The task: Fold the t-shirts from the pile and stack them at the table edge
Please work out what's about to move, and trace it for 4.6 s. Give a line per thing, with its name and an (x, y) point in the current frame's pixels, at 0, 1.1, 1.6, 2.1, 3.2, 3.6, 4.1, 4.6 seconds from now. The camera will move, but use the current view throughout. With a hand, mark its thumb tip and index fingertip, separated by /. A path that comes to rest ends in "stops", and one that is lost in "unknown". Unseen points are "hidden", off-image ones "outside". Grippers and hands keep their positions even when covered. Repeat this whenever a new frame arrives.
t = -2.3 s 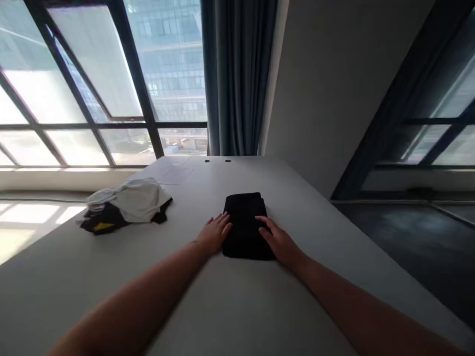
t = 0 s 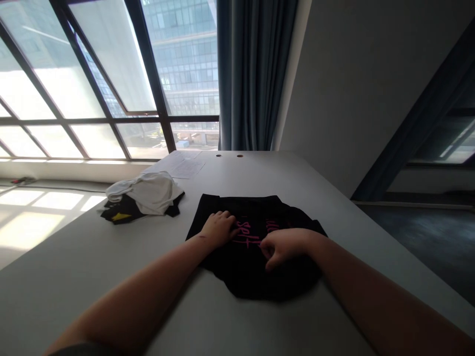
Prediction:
black t-shirt with pink lettering: (254, 245) (248, 244) (190, 215) (150, 195) (143, 198) stops
left hand: (238, 231)/(234, 225) (230, 224)/(231, 214) unknown
right hand: (269, 268)/(271, 261) (251, 225)/(250, 228) (251, 226)/(244, 214) (250, 232)/(246, 226) (252, 234)/(245, 223) (252, 233)/(245, 223) (259, 221)/(258, 209) (258, 225)/(256, 212)

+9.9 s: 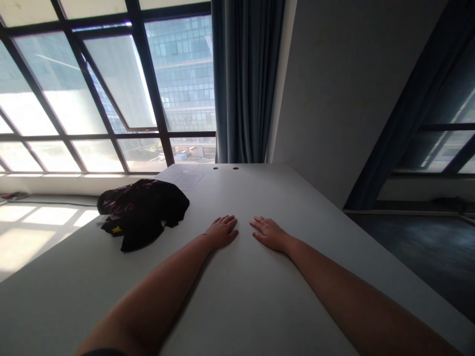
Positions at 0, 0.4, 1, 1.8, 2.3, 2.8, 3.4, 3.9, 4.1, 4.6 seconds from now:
black t-shirt with pink lettering: (144, 210) (144, 210) (145, 210) (141, 209) (172, 228) (177, 230) (225, 248) (238, 270) (239, 272) (255, 263)
left hand: (237, 232)/(238, 220) (232, 228)/(232, 215) (167, 203)/(159, 192) (188, 198)/(185, 196) (244, 235)/(242, 232) (209, 214)/(204, 211) (254, 244)/(255, 237) (270, 269)/(273, 276) (266, 264)/(267, 267) (226, 221)/(224, 203)
right hand: (253, 234)/(250, 223) (253, 234)/(249, 223) (253, 234)/(250, 223) (254, 234)/(250, 223) (257, 230)/(252, 224) (257, 232)/(252, 225) (263, 212)/(257, 212) (253, 231)/(245, 223) (254, 234)/(247, 227) (298, 235)/(294, 234)

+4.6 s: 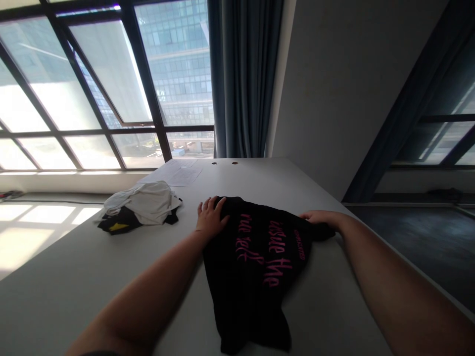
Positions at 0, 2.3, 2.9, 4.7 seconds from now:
black t-shirt with pink lettering: (256, 259) (258, 243) (260, 245) (245, 256)
left hand: (226, 217)/(224, 199) (205, 210)/(205, 204) (216, 217)/(218, 211) (196, 212)/(194, 209)

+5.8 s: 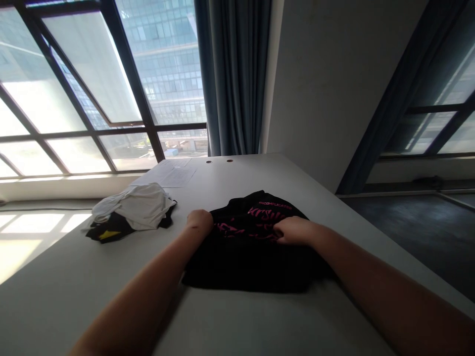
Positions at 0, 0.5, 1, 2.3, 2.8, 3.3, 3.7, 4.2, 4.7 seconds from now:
black t-shirt with pink lettering: (251, 242) (277, 257) (277, 273) (269, 270) (269, 271) (268, 271) (264, 267) (263, 270) (264, 271)
left hand: (213, 222)/(210, 222) (267, 291)/(247, 300) (236, 228)/(235, 225) (201, 211)/(200, 210) (203, 216)/(204, 211) (210, 212)/(207, 215) (184, 194)/(179, 193) (206, 211)/(208, 211) (203, 218)/(204, 212)
right hand: (280, 241)/(280, 241) (279, 228)/(273, 228) (266, 249)/(264, 253) (294, 206)/(293, 199) (285, 211)/(282, 203) (300, 205)/(300, 198) (300, 202)/(301, 201) (289, 209)/(282, 202) (291, 211)/(289, 212)

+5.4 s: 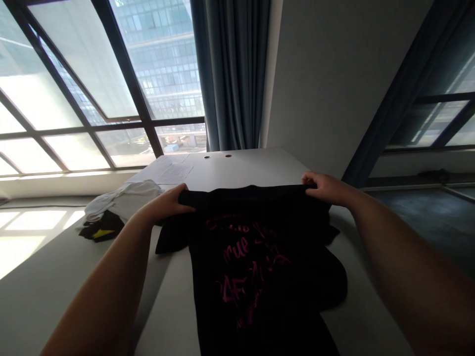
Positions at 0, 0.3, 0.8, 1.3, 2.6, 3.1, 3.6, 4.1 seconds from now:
black t-shirt with pink lettering: (260, 262) (259, 262) (255, 251) (253, 256) (255, 252) (254, 275) (258, 297) (259, 300)
left hand: (193, 208)/(187, 198) (184, 203)/(177, 203) (215, 181)/(211, 179) (216, 189)/(213, 188) (205, 282)/(212, 266) outside outside (189, 345)/(187, 333)
right hand: (303, 193)/(305, 189) (318, 198)/(317, 197) (280, 187)/(280, 182) (282, 190)/(283, 185) (315, 219)/(311, 213) (329, 261)/(321, 259) outside (355, 341)/(337, 324)

